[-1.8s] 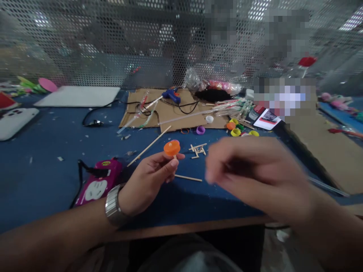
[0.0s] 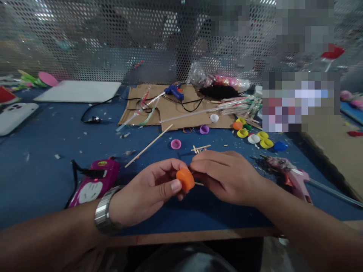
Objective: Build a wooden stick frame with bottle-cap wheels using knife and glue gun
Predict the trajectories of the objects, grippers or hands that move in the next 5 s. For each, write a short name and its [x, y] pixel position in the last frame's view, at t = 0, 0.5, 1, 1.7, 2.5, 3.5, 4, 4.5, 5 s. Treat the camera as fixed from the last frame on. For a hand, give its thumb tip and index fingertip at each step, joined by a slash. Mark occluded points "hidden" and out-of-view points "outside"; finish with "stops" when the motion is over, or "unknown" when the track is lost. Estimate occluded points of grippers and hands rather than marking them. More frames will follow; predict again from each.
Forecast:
orange bottle-cap wheel with stick axle: [185, 180] [186, 184] [186, 184] [185, 179] [175, 160] [179, 164] [177, 163] [180, 168] [179, 166]
wooden stick frame: [200, 150] [200, 150] [200, 150] [200, 150] [200, 150] [196, 156] [200, 156] [204, 157] [198, 147]
left hand: [188, 184]/[188, 177] [188, 189]/[186, 186] [188, 188]/[187, 186] [181, 174]/[192, 168] [183, 165]/[179, 152] [185, 169]/[184, 155] [182, 168]/[178, 157] [187, 174]/[180, 162] [186, 171]/[183, 160]
right hand: [198, 171]/[191, 173] [200, 172]/[191, 177] [202, 171]/[191, 177] [201, 170]/[192, 175] [212, 142]/[206, 136] [206, 146]/[197, 147] [208, 145]/[201, 147] [209, 144]/[205, 149] [208, 146]/[209, 154]

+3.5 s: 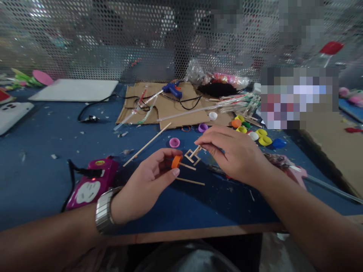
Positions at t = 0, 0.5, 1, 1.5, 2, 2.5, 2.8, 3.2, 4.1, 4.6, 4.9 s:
wooden stick frame: [194, 154] [198, 154] [202, 154] [196, 145] [193, 155] [191, 152] [192, 153] [191, 155] [193, 160] stops
left hand: [183, 167]/[182, 153] [180, 166]/[177, 155] [185, 173]/[179, 160] [184, 169]/[181, 158] [182, 169]/[176, 163] [175, 159]/[171, 159] [174, 161]/[171, 160] [181, 168]/[176, 162] [187, 172]/[177, 165] stops
right hand: [205, 144]/[195, 145] [206, 143]/[200, 145] [207, 142]/[204, 147] [207, 144]/[207, 152] [209, 151]/[204, 157] [204, 149]/[201, 155] [203, 148]/[203, 155] [204, 151]/[201, 157] [209, 154]/[199, 159] [205, 152]/[197, 156] [205, 154]/[198, 157]

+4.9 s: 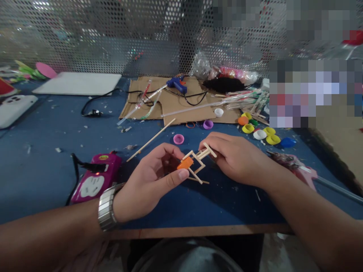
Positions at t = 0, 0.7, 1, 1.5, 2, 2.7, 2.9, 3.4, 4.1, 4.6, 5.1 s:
orange bottle-cap wheel with stick axle: [185, 164] [185, 163] [185, 163] [179, 160] [177, 158] [182, 158] [184, 159] [187, 165] [189, 168] [183, 159] [173, 152]
wooden stick frame: [199, 157] [199, 157] [199, 157] [207, 149] [198, 152] [195, 151] stops
left hand: [193, 169]/[183, 162] [192, 169]/[184, 161] [191, 167]/[183, 161] [185, 163]/[179, 157] [180, 161]/[178, 155] [186, 164]/[182, 153] [188, 163]/[182, 154] [193, 175]/[188, 158] [194, 178]/[190, 161] [187, 162]/[186, 154] [170, 145]/[167, 148]
right hand: [210, 151]/[202, 154] [206, 152]/[200, 153] [206, 151]/[199, 152] [210, 139]/[207, 143] [203, 144]/[199, 145] [187, 175]/[196, 181] [196, 169]/[201, 178] [194, 166]/[201, 177] [192, 168]/[210, 184] [203, 149]/[203, 161] [210, 157]/[211, 152]

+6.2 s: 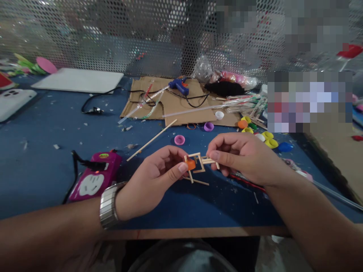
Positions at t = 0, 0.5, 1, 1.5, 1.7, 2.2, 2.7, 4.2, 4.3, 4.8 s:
orange bottle-cap wheel with stick axle: [190, 164] [191, 164] [191, 165] [191, 165] [191, 165] [192, 167] [193, 169] [195, 177] stops
wooden stick frame: [201, 162] [202, 163] [203, 162] [202, 164] [201, 164] [202, 164] [203, 166] [205, 169] stops
left hand: [195, 161]/[189, 161] [194, 162]/[189, 161] [195, 162]/[190, 163] [196, 163]/[190, 163] [196, 163]/[190, 163] [198, 164]/[190, 164] [198, 169]/[189, 166] [202, 174]/[191, 175] [202, 173]/[191, 175] [205, 178]/[191, 177]
right hand: [201, 162]/[209, 160] [199, 163]/[208, 160] [201, 162]/[210, 160] [199, 162]/[208, 161] [198, 162]/[208, 162] [199, 163]/[206, 160] [199, 164]/[204, 161] [203, 158]/[203, 161] stops

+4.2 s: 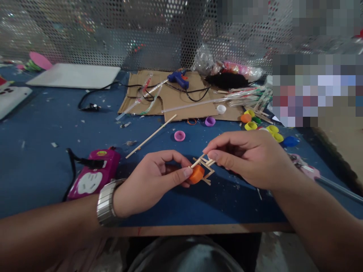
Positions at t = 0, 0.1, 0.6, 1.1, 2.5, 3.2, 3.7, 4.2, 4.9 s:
orange bottle-cap wheel with stick axle: [196, 175] [196, 175] [195, 176] [192, 170] [192, 159] stops
wooden stick frame: [205, 165] [205, 166] [205, 167] [203, 158] [194, 143] stops
left hand: [202, 171]/[191, 173] [203, 170]/[192, 172] [206, 176]/[191, 174] [195, 164]/[187, 168] [192, 161]/[186, 160] [193, 161]/[188, 163] [191, 160]/[186, 162] [195, 164]/[186, 165] [192, 162]/[184, 164]
right hand: [204, 154]/[204, 158] [203, 154]/[204, 158] [202, 156]/[202, 159] [207, 144]/[205, 143] [201, 159]/[202, 166] [198, 158]/[201, 166] [199, 158]/[203, 166] [197, 161]/[206, 170] [198, 160]/[205, 168]

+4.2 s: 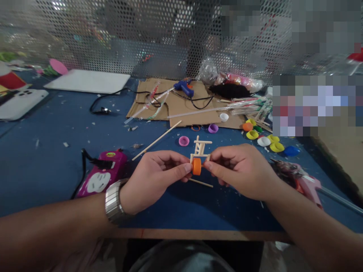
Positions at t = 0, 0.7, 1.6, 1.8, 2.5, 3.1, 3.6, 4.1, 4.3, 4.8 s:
wooden stick frame: [200, 150] [201, 149] [201, 151] [201, 151] [196, 147] [202, 155] [198, 150] [196, 151] [195, 152] [190, 160]
purple bottle cap: [213, 128] [213, 128] [213, 128] [213, 128] [213, 128] [213, 128] [216, 133] [224, 129] [220, 128] [210, 127]
left hand: [200, 168]/[192, 169] [198, 166]/[189, 167] [199, 167]/[190, 169] [200, 165]/[191, 169] [195, 161]/[186, 164] [198, 170]/[189, 169] [194, 163]/[186, 165] [196, 163]/[185, 165] [195, 161]/[186, 166] [198, 170]/[189, 173]
right hand: [202, 166]/[210, 174] [203, 164]/[209, 173] [203, 161]/[205, 169] [204, 161]/[207, 170] [205, 161]/[203, 168] [230, 131]/[222, 137] [217, 145]/[211, 130] [222, 143]/[215, 132] [223, 143]/[217, 139] [217, 144]/[214, 140]

